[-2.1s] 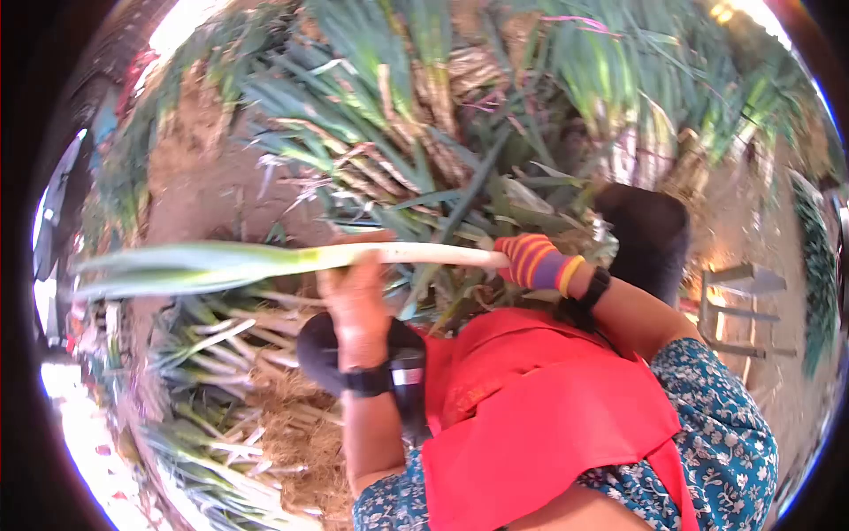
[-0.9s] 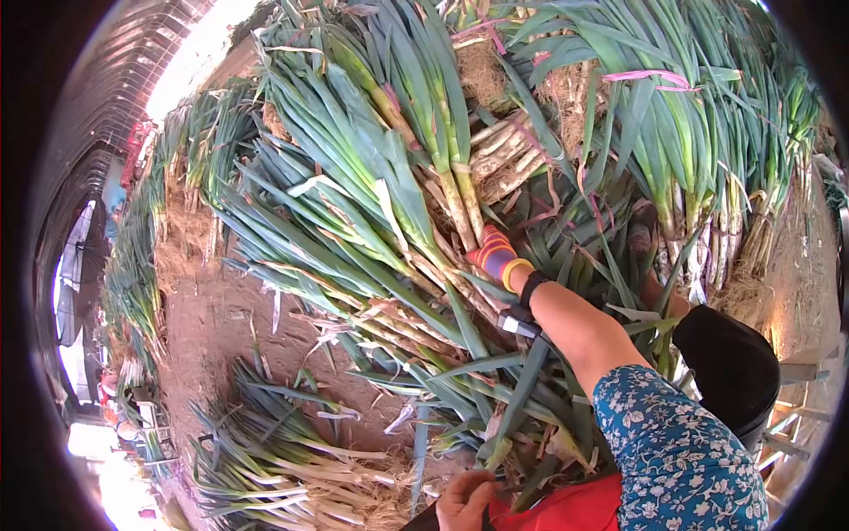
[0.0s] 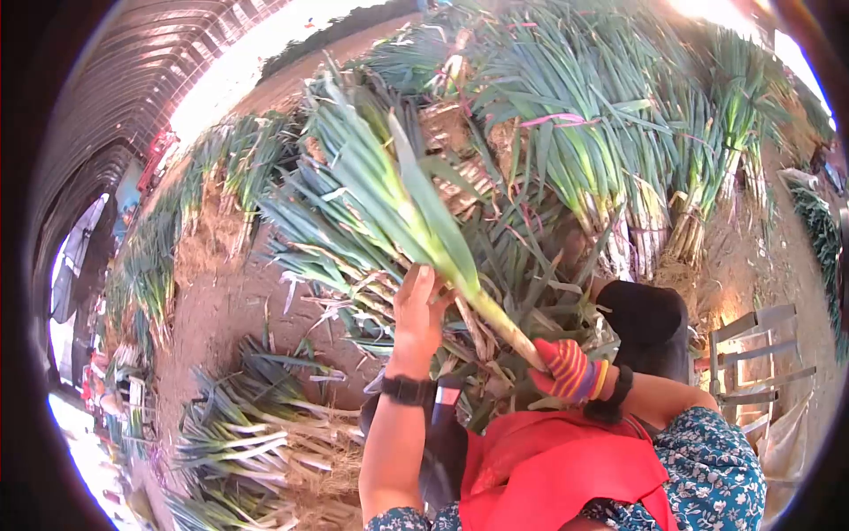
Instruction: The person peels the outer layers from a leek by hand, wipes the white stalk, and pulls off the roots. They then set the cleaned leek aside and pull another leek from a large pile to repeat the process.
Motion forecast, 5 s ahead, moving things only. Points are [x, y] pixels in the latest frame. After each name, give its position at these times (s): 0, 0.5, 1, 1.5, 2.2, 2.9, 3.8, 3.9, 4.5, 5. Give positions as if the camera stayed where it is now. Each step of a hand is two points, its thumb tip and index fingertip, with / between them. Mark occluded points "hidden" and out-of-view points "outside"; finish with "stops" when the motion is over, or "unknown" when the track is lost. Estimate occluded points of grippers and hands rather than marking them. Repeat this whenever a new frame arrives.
thick leek with broad green leaves: [451, 265] [368, 380] [353, 393] [388, 393] [383, 369] [320, 384] [313, 323] [317, 328] [357, 422] [372, 437]
left hand: [424, 268]/[438, 263] [398, 366]/[382, 334] [377, 377]/[361, 350] [420, 387]/[414, 358] [399, 354]/[396, 343] [337, 386]/[338, 378] [478, 426]/[483, 418] [440, 403]/[426, 396] [362, 399]/[358, 379] [379, 422]/[368, 405]
right hand: [533, 375]/[530, 353] [429, 373]/[421, 345] [550, 353]/[541, 326] [343, 295]/[340, 285] [439, 437]/[444, 428] [475, 382]/[476, 369] [476, 360]/[476, 338] [477, 361]/[471, 343] [445, 393]/[425, 358] [446, 347]/[433, 339]

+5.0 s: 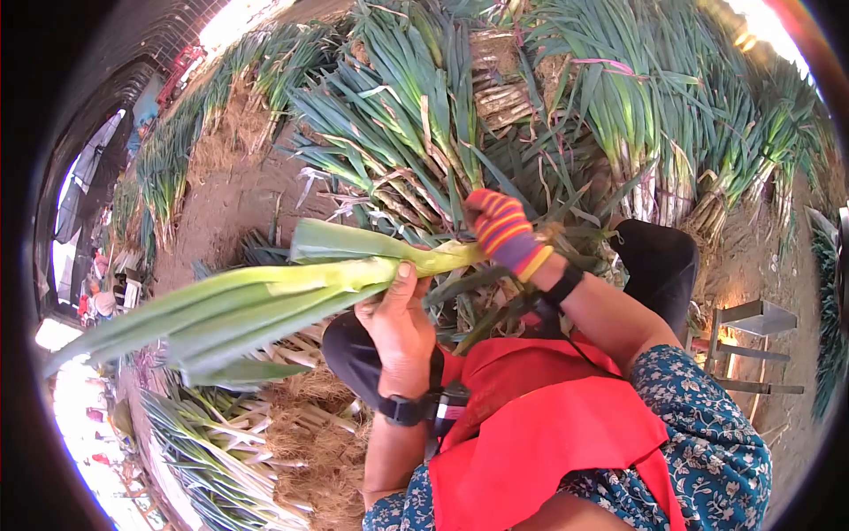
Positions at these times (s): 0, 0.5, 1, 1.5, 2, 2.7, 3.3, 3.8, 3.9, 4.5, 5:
thick leek with broad green leaves: [391, 268] [376, 261] [358, 270] [309, 275] [320, 287] [295, 285] [327, 296] [349, 305] [358, 309] [362, 293] [319, 299]
left hand: [399, 263]/[388, 248] [385, 262]/[389, 240] [343, 270]/[362, 250] [277, 272]/[296, 261] [355, 272]/[365, 260] [309, 268]/[321, 265] [338, 272]/[369, 268] [379, 267]/[398, 265] [397, 272]/[410, 267] [391, 272]/[396, 262] [321, 275]/[336, 278]
right hand: [475, 220]/[464, 208] [450, 272]/[451, 255] [532, 263]/[543, 258] [499, 260]/[495, 210] [473, 267]/[468, 250] [579, 238]/[575, 213] [462, 261]/[468, 246] [430, 258]/[418, 230] [432, 246]/[436, 228] [467, 266]/[454, 223] [576, 213]/[579, 207]

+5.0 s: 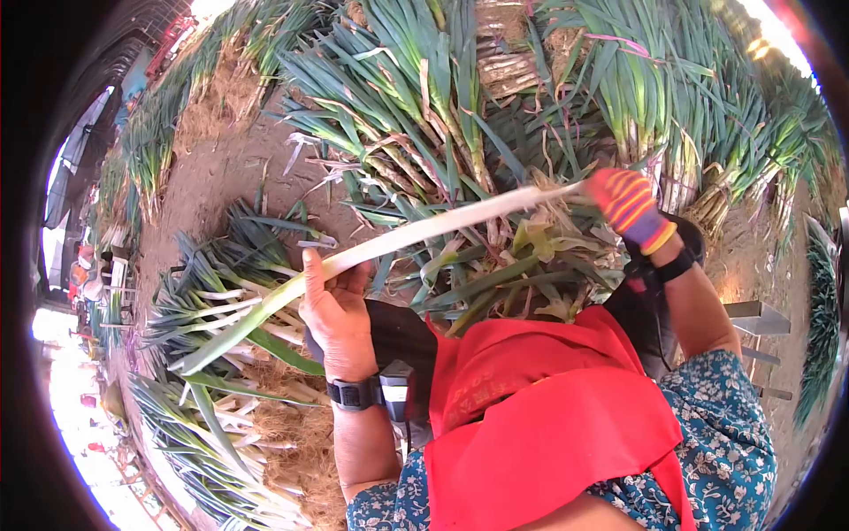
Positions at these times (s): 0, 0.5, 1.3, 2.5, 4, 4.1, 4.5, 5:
thick leek with broad green leaves: [305, 281] [320, 265] [325, 295] [354, 327] [166, 311] [184, 270] hidden hidden
leek with blue-green leaves and brown-stained base: hidden [470, 125] [470, 125] [470, 125] [470, 125] [470, 125] [477, 120] [441, 121]
left hand: [307, 255]/[324, 256] [298, 253]/[318, 251] [336, 278]/[346, 257] [403, 333]/[387, 305] [171, 320]/[171, 316] [225, 278]/[223, 274] [427, 155]/[434, 156] [460, 125]/[451, 116]
right hand: [591, 194]/[595, 188] [517, 214]/[516, 213] [478, 225]/[475, 183] [591, 193]/[593, 189] [495, 190]/[500, 182] [483, 175]/[490, 168] [477, 166]/[476, 170] [486, 187]/[481, 172]

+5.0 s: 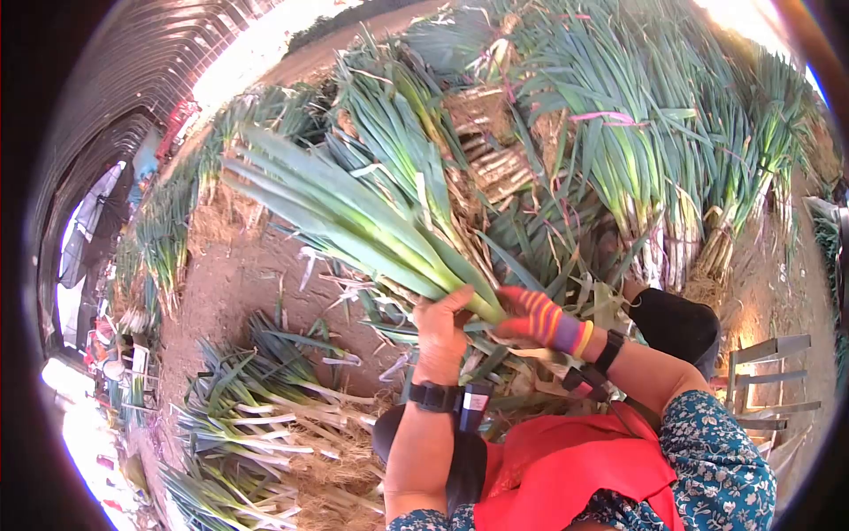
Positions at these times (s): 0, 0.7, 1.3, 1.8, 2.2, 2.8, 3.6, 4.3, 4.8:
leek with blue-green leaves and brown-stained base: [444, 276] [373, 314] [390, 320] [411, 320] [398, 327] [402, 326] [378, 315] [374, 329] [387, 313]
left hand: [463, 286]/[453, 273] [379, 334]/[372, 318] [391, 330]/[390, 321] [413, 352]/[410, 332] [388, 354]/[387, 332] [409, 365]/[408, 346] [361, 324]/[366, 312] [351, 338]/[356, 326] [386, 334]/[390, 321]
right hand: [495, 336]/[489, 317] [596, 374]/[592, 354] [485, 376]/[490, 369] [504, 371]/[503, 362] [582, 384]/[584, 369] [464, 371]/[454, 358] [558, 418]/[558, 405] [531, 366]/[539, 345] [513, 382]/[510, 359]

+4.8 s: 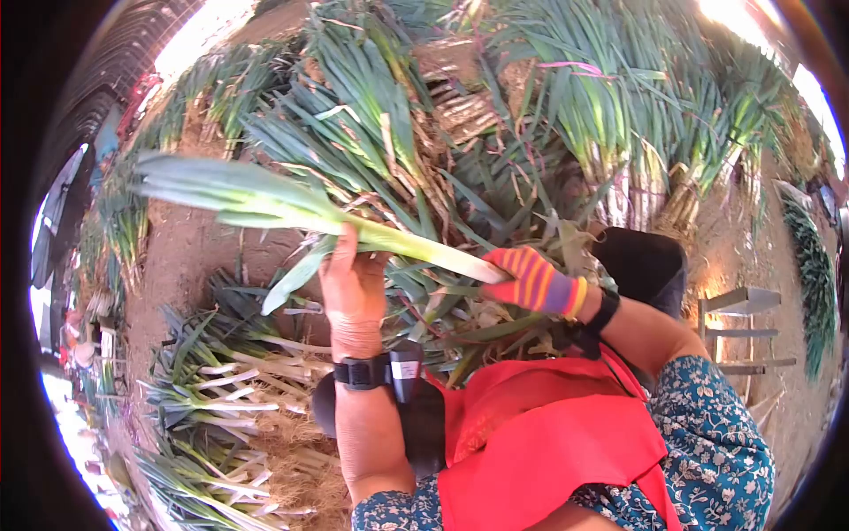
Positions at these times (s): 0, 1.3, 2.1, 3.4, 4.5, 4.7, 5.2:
leek with blue-green leaves and brown-stained base: [352, 230] [376, 209] [354, 274] [341, 341] [258, 364] [242, 370] [288, 344]
left hand: [352, 228]/[356, 218] [430, 249]/[431, 246] [363, 273]/[366, 256] [376, 329]/[368, 315] [263, 353]/[264, 346] [260, 358]/[261, 352] [311, 316]/[303, 310]
right hand: [486, 293]/[481, 269] [509, 237]/[513, 216] [509, 209]/[518, 208] [486, 302]/[480, 285] [492, 246]/[483, 225] [447, 279]/[443, 274] [430, 260]/[427, 263]

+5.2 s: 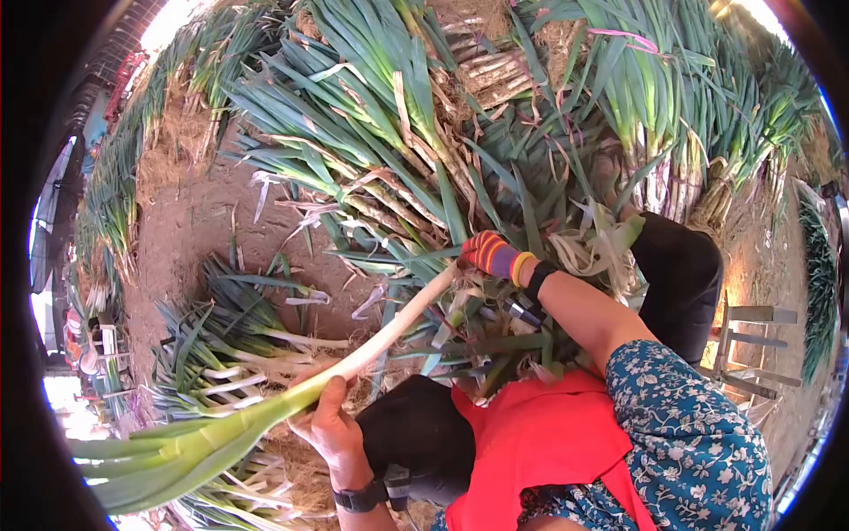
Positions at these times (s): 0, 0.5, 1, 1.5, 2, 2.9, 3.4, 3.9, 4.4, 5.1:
leek with blue-green leaves and brown-stained base: [305, 393] [282, 334] [182, 395] hidden hidden hidden hidden hidden hidden hidden
leek with pale yellow-green leaves: hidden hidden [426, 131] [440, 149] [475, 214] [301, 379] [453, 372] [405, 365] [199, 233] [423, 452]
left hand: [334, 378]/[321, 368] [290, 327]/[284, 321] [192, 388]/[194, 389] [417, 157]/[433, 162] [454, 201]/[442, 169] [290, 381]/[259, 328] [476, 383]/[447, 345] [417, 423]/[387, 368] [581, 371]/[564, 347] [444, 441]/[483, 400]
right hand: [462, 261]/[458, 263] [447, 230]/[451, 228] [463, 195]/[477, 190] [552, 322]/[532, 318] [577, 331]/[546, 289] [589, 290]/[586, 263] [485, 309]/[484, 300] [556, 386]/[548, 363] [581, 318]/[588, 296] [532, 411]/[546, 390]

